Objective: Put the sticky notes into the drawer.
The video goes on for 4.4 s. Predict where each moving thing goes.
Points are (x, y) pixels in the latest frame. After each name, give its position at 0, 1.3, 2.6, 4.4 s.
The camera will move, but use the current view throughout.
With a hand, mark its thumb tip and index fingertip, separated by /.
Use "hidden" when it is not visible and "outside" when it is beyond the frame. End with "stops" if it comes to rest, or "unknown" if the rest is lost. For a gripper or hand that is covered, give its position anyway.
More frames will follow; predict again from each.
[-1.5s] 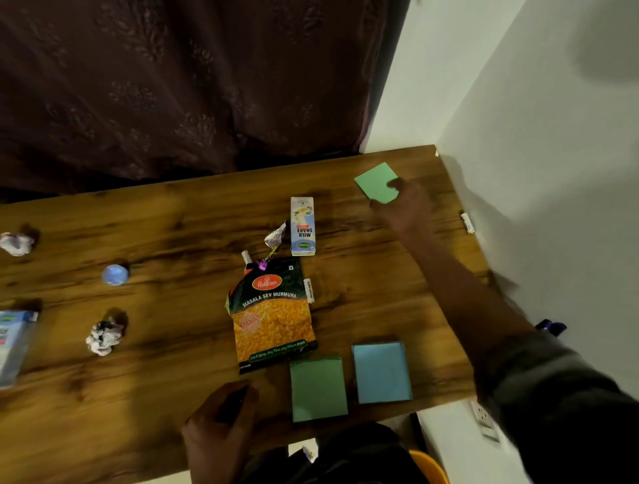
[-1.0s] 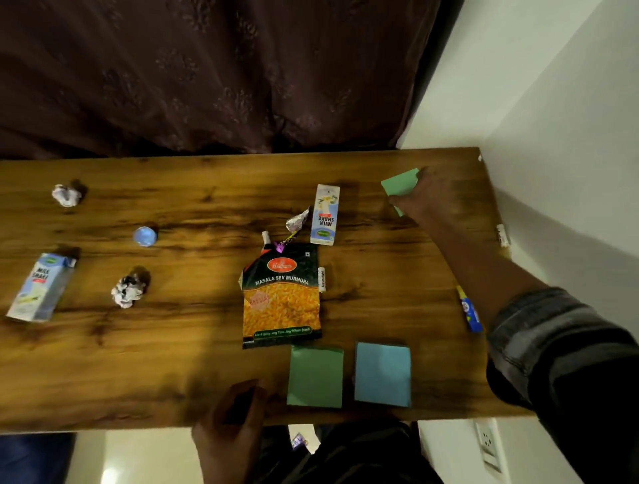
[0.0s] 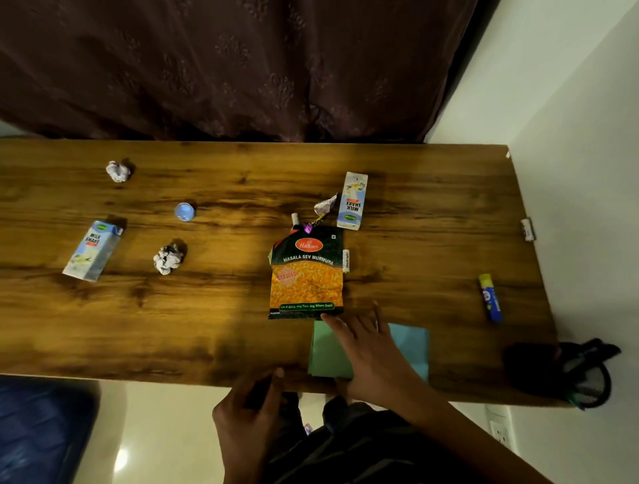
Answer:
wooden desk drawer: hidden hidden (325, 366) (357, 475)
left hand: (278, 375)/(279, 380) (245, 471)/(249, 462) (231, 380)/(270, 363) (397, 434)/(383, 397)
right hand: (345, 393)/(327, 317) (328, 418)/(341, 410) (396, 383)/(370, 365) (438, 391)/(434, 378)

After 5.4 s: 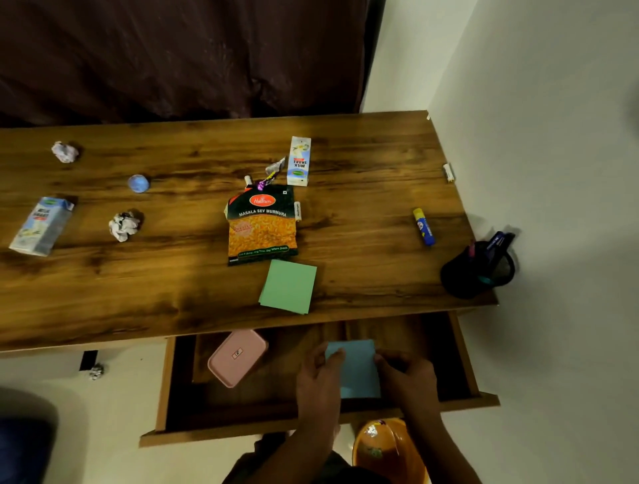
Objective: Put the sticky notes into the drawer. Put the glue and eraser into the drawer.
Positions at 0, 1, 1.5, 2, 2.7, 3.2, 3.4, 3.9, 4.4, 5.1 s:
stack of green sticky notes: (289, 286) (289, 286) (291, 284) (296, 347) (284, 376) (276, 373) (277, 374) (283, 372) (272, 369) (272, 369)
stack of blue sticky notes: (354, 368) (335, 369) stops
left hand: (342, 351)/(332, 345) (327, 366)/(312, 355) (280, 286)/(255, 270) (268, 349)/(265, 343) (253, 380)/(252, 372) (261, 388)/(250, 365) (261, 387)/(247, 360) (263, 398)/(256, 368) (127, 440)/(133, 403) outside
right hand: (376, 359)/(377, 353) (357, 371)/(363, 363) (300, 291)/(309, 297) (314, 345)/(319, 341) (310, 378)/(306, 375) (299, 374)/(299, 368) (301, 372)/(301, 365) (293, 382)/(304, 369) (133, 438)/(146, 420) outside

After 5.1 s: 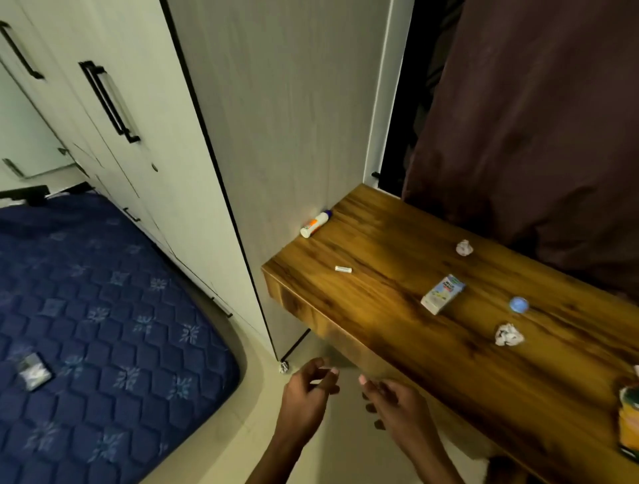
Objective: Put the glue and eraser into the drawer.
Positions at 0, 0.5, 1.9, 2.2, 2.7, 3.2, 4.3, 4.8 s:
white glue bottle with blue cap: (316, 224) (316, 224) (399, 255) (499, 343) outside outside outside outside
left hand: (335, 367)/(330, 357) (314, 274)/(318, 276) (387, 264)/(383, 260) (481, 364)/(478, 348) outside outside outside outside
right hand: (359, 378)/(361, 390) (344, 274)/(343, 274) (412, 241)/(420, 245) (518, 326)/(531, 330) outside outside outside outside

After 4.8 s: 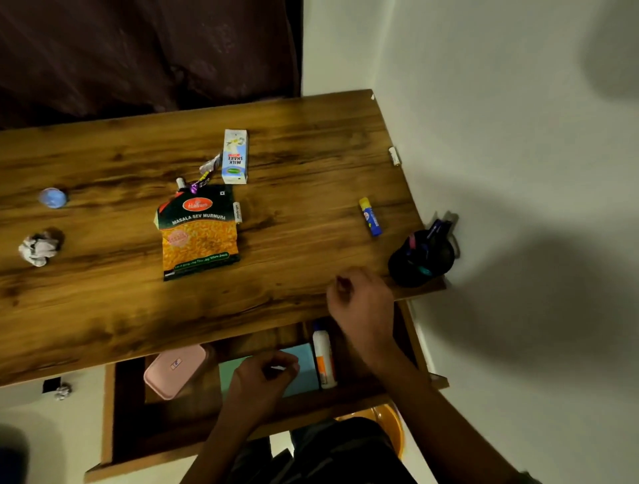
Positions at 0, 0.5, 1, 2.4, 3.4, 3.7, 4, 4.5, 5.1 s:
blue and yellow glue stick: (369, 216) (362, 203) (334, 326) hidden (336, 355) stops
pink container lid: (176, 369) (176, 369) (176, 369) (179, 365) (142, 395) (83, 330) (96, 310) (74, 315) (79, 313)
left hand: (297, 366)/(299, 364) (323, 345)/(326, 341) (277, 356)/(281, 354) (195, 372)/(146, 363) (138, 439)/(112, 379) (78, 375)/(47, 323) (75, 348)/(75, 289) (104, 341)/(74, 298) (105, 339)/(77, 300)
right hand: (333, 282)/(337, 286) (358, 225)/(368, 209) (330, 333)/(334, 315) (326, 364)/(331, 355) (289, 389)/(293, 376) (242, 380)/(244, 372) (198, 390)/(206, 375) (43, 338)/(37, 293) (64, 345)/(64, 298)

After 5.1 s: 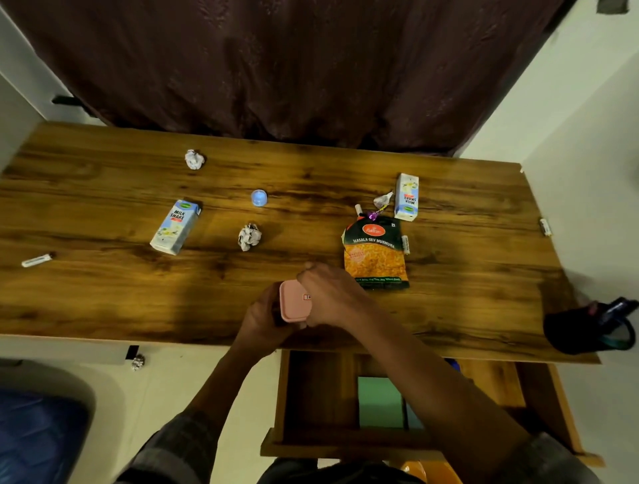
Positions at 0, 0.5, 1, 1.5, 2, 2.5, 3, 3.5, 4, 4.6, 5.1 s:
pink container lid: (297, 300) (380, 262) (428, 306) stops
clear plastic container: (295, 312) (309, 300) (309, 301) (307, 302) (307, 302) (301, 301) (302, 300) (312, 297) (313, 298) (312, 301) (301, 300)
small white eraser: (405, 245) (405, 245) (405, 245) (405, 245) (409, 250) (302, 289) (291, 305) stops
small white eraser: (358, 210) (358, 210) (358, 210) (358, 210) (358, 210) (358, 210) (358, 210) (358, 210) (353, 208) (306, 279) (304, 307)
left hand: (305, 327)/(292, 289) (306, 324)/(294, 287) (302, 327)/(295, 289) (300, 327)/(288, 282) (300, 327)/(288, 280) (301, 326)/(287, 278) (301, 325)/(289, 283) (315, 317)/(296, 284) stops
right hand: (300, 324)/(301, 285) (379, 293)/(384, 254) (427, 337)/(433, 304) (415, 264)/(424, 261) (397, 235)/(411, 245) (299, 286)/(305, 272) (297, 281)/(306, 279) (360, 197)/(373, 195) (348, 191)/(364, 188) (299, 261)/(302, 261) (295, 286)/(301, 288)

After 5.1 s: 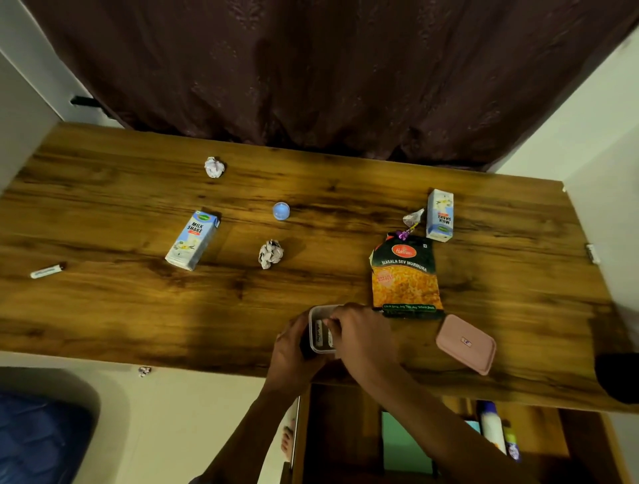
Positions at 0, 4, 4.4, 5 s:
small white eraser: (593, 253) (344, 330) (341, 327) (338, 323)
right hand: (322, 315)/(328, 316) (354, 340)/(342, 307) unknown

